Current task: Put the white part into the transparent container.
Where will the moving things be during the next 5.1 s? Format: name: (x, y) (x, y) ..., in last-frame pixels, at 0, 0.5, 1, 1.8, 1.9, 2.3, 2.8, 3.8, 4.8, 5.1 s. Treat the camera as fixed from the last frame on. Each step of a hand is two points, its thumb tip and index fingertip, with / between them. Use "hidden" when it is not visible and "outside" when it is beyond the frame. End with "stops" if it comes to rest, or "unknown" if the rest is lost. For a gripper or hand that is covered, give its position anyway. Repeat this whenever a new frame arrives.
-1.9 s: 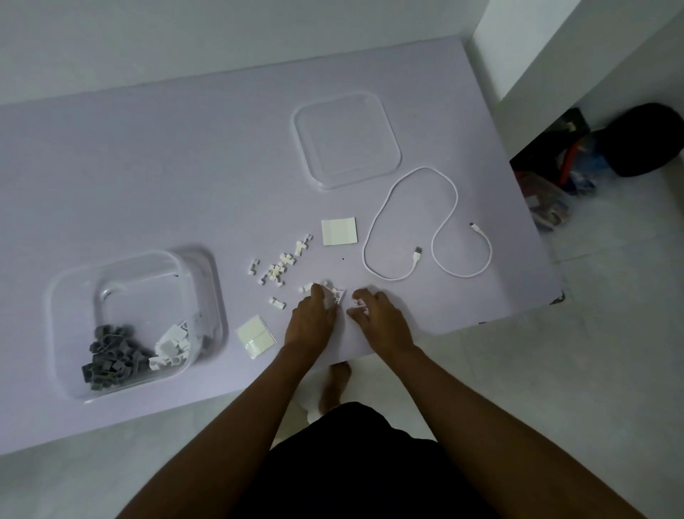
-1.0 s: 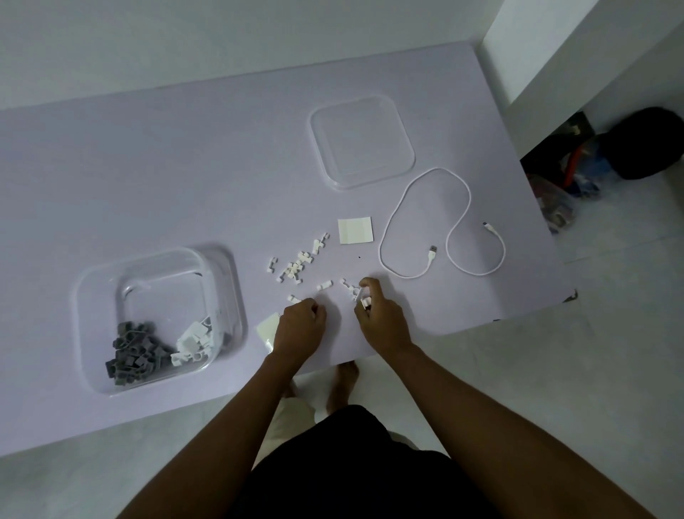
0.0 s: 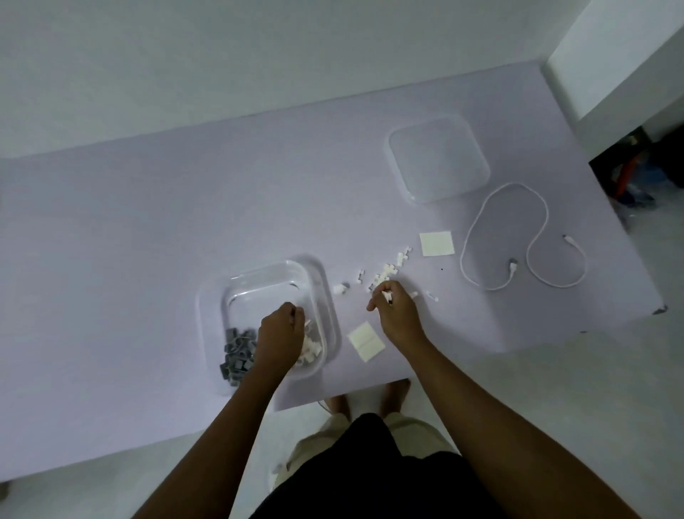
bunch of wide white clips: (296, 319) (308, 327) (308, 338) (294, 336) stops
bunch of wide white clips: (387, 296) (347, 285) (321, 277) (287, 337) stops
left hand: (297, 307)/(295, 325) (307, 333)/(301, 325) (288, 337)/(297, 321) (203, 311)/(197, 298) (203, 308)/(196, 295) (227, 288)/(206, 271) (364, 263)/(357, 256) (374, 283)/(372, 282) (369, 285)/(363, 281) (365, 283)/(359, 277)
right hand: (377, 292)/(375, 296) (332, 281)/(330, 274) (315, 281)/(319, 278) (282, 347)/(284, 336) (288, 344)/(287, 334) (311, 299)/(304, 297) (411, 308)/(413, 283) (423, 265)/(422, 258) (392, 276)/(404, 253) (391, 265)/(401, 256)

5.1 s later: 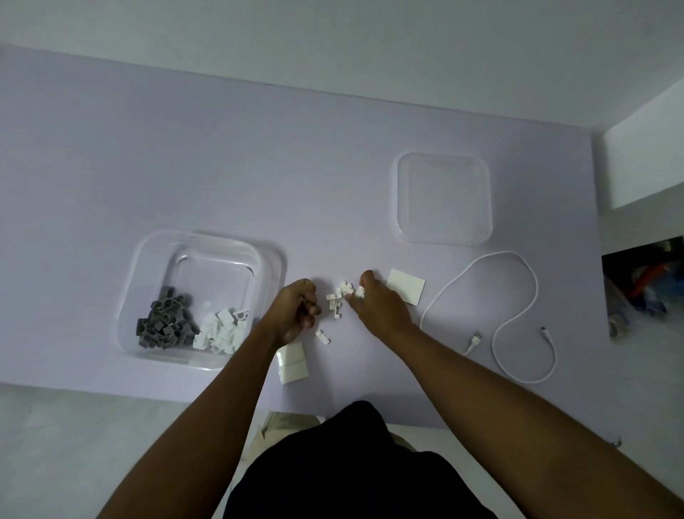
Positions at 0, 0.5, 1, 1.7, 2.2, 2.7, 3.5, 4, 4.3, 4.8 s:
bunch of small white clips: (357, 291) (360, 293) (372, 298) (383, 306) (357, 284) (344, 284) (350, 289) (350, 287) (350, 289) (362, 307)
bunch of small white clips: (312, 305) (329, 298) (335, 299) (329, 303) (321, 301) (308, 302) (320, 331) (329, 333) (309, 307) (310, 285)
left hand: (311, 305)/(305, 297) (345, 296)/(317, 300) (342, 299)/(333, 290) (325, 302)/(326, 301) (329, 303)/(321, 299) (305, 288)/(306, 294) (328, 337)/(326, 327) (341, 333)/(334, 328) (320, 302)/(310, 307) (313, 287)/(307, 270)
right hand: (349, 294)/(363, 288) (358, 300)/(363, 285) (370, 299)/(375, 299) (379, 299)/(374, 303) (346, 286)/(353, 281) (341, 285)/(353, 285) (350, 290)/(356, 289) (351, 288)/(359, 288) (350, 291)/(357, 291) (354, 302)/(347, 299)

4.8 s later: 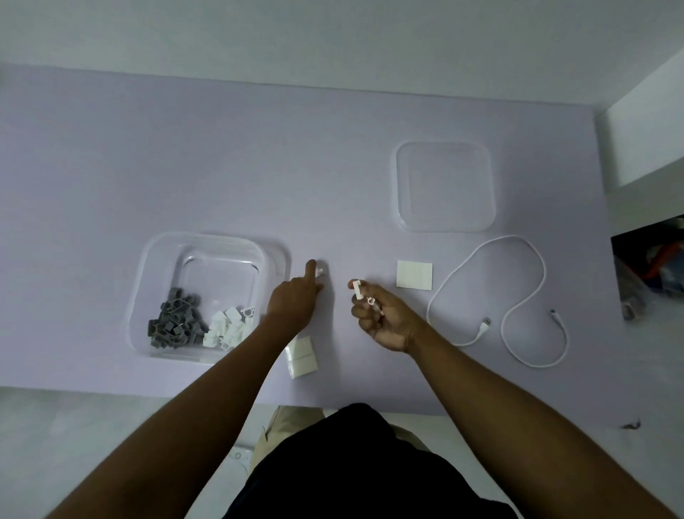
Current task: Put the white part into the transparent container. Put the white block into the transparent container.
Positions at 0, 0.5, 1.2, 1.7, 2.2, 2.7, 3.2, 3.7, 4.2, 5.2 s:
flat white square block: (301, 356) (301, 356) (301, 356) (301, 356) (301, 356) (301, 356) (301, 356) (301, 356) (307, 347) (417, 319)
bunch of small white clips: (368, 299) (374, 296) (392, 252) (393, 250) (345, 238) (211, 275) (209, 265) (221, 257) (231, 250) (231, 250)
bunch of small white clips: (315, 279) (318, 280) (203, 265) (198, 266) (200, 262) (218, 257) stops
left hand: (317, 281)/(311, 265) (325, 273)/(318, 273) (196, 262)/(192, 260) (188, 262)/(186, 256) (191, 258)/(182, 248) (158, 238)/(174, 250) (163, 231)/(177, 233) (207, 214)/(197, 196) (331, 265)/(327, 250) (414, 275)/(404, 270)
right hand: (359, 294)/(352, 291) (371, 277)/(359, 288) (365, 248)/(385, 246) (378, 245)/(385, 251) (321, 230)/(324, 236) (193, 260)/(196, 272) (198, 255)/(191, 256) (315, 290)/(315, 286) (292, 358)/(322, 343) (416, 316)/(420, 324)

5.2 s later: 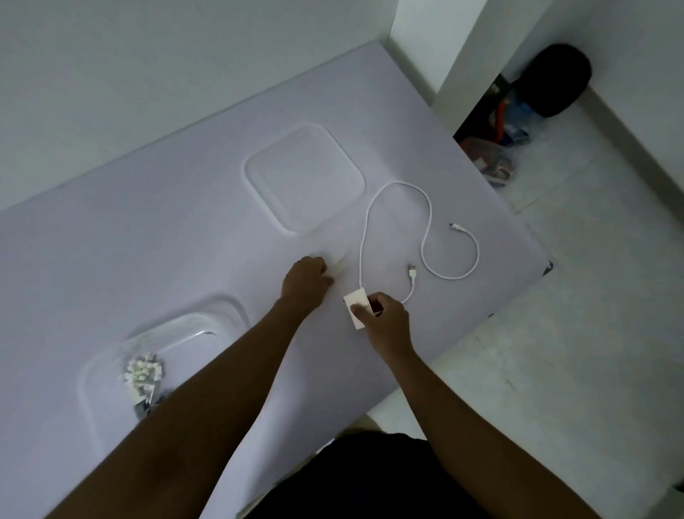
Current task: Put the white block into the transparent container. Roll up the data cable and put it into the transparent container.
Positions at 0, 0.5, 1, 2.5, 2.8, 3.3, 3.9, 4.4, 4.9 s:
white data cable: (417, 235) (417, 235) (417, 235) (415, 235) (419, 217) (391, 57) outside outside outside
flat white square block: (337, 268) (189, 326) (162, 361) (196, 358) stops
flat white square block: (358, 307) (249, 324) (207, 348) (213, 337) stops
left hand: (331, 272)/(321, 273) (184, 335)/(194, 337) (165, 371)/(171, 373) (375, 291)/(375, 275) (385, 213)/(388, 231) outside/(523, 89) unknown
right hand: (355, 307)/(362, 311) (250, 328)/(251, 335) (208, 362)/(210, 353) (401, 295)/(404, 294) (438, 212)/(452, 247) unknown

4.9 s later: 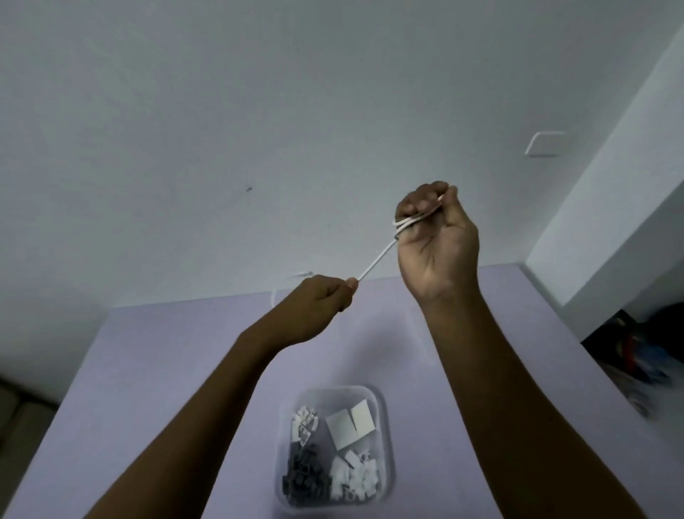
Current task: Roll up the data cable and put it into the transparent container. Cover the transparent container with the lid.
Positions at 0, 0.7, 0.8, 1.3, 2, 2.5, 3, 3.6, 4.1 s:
white data cable: (404, 227) (366, 252) (384, 249) (340, 316) (349, 315) (342, 319) (328, 399) (326, 429) (334, 436)
left hand: (356, 278)/(329, 310) (327, 290)/(321, 317) (336, 306)/(330, 331) (311, 286)/(321, 293) (331, 305)/(346, 303) (321, 316)/(333, 314) (327, 399)/(325, 398) (317, 432)/(317, 426) (329, 431)/(320, 425)
right hand: (437, 187)/(432, 192) (388, 225)/(374, 237) (398, 224)/(379, 239) (334, 286)/(351, 320) (350, 290)/(370, 312) (342, 301)/(359, 320) (331, 399)/(331, 398) (331, 432)/(335, 439) (345, 433)/(347, 427)

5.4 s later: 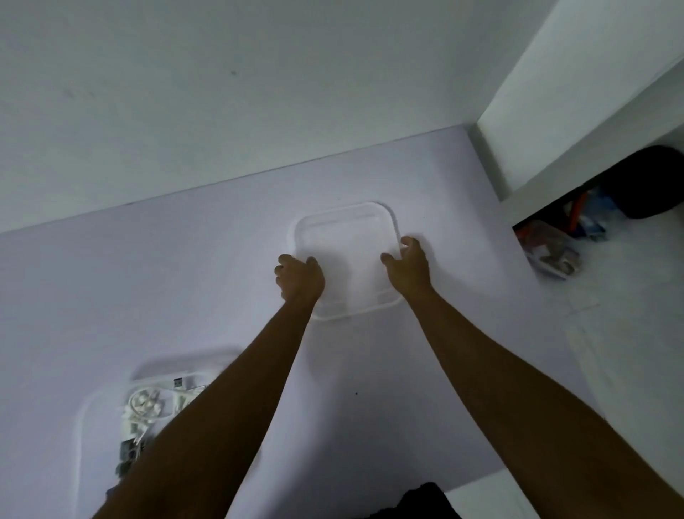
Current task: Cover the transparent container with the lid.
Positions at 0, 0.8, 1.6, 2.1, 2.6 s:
transparent plastic container: (150, 439) (150, 439) (160, 456) (225, 376) (276, 274)
transparent square lid: (347, 260) (154, 435) (163, 448) (227, 369) (276, 268)
left hand: (309, 259)/(291, 261) (81, 425)/(74, 416) (92, 455)/(83, 443) (166, 367)/(156, 362) (222, 272)/(213, 278)
right hand: (383, 256)/(402, 243) (196, 422)/(213, 444) (195, 440)/(223, 425) (267, 349)/(289, 361) (314, 251)/(336, 261)

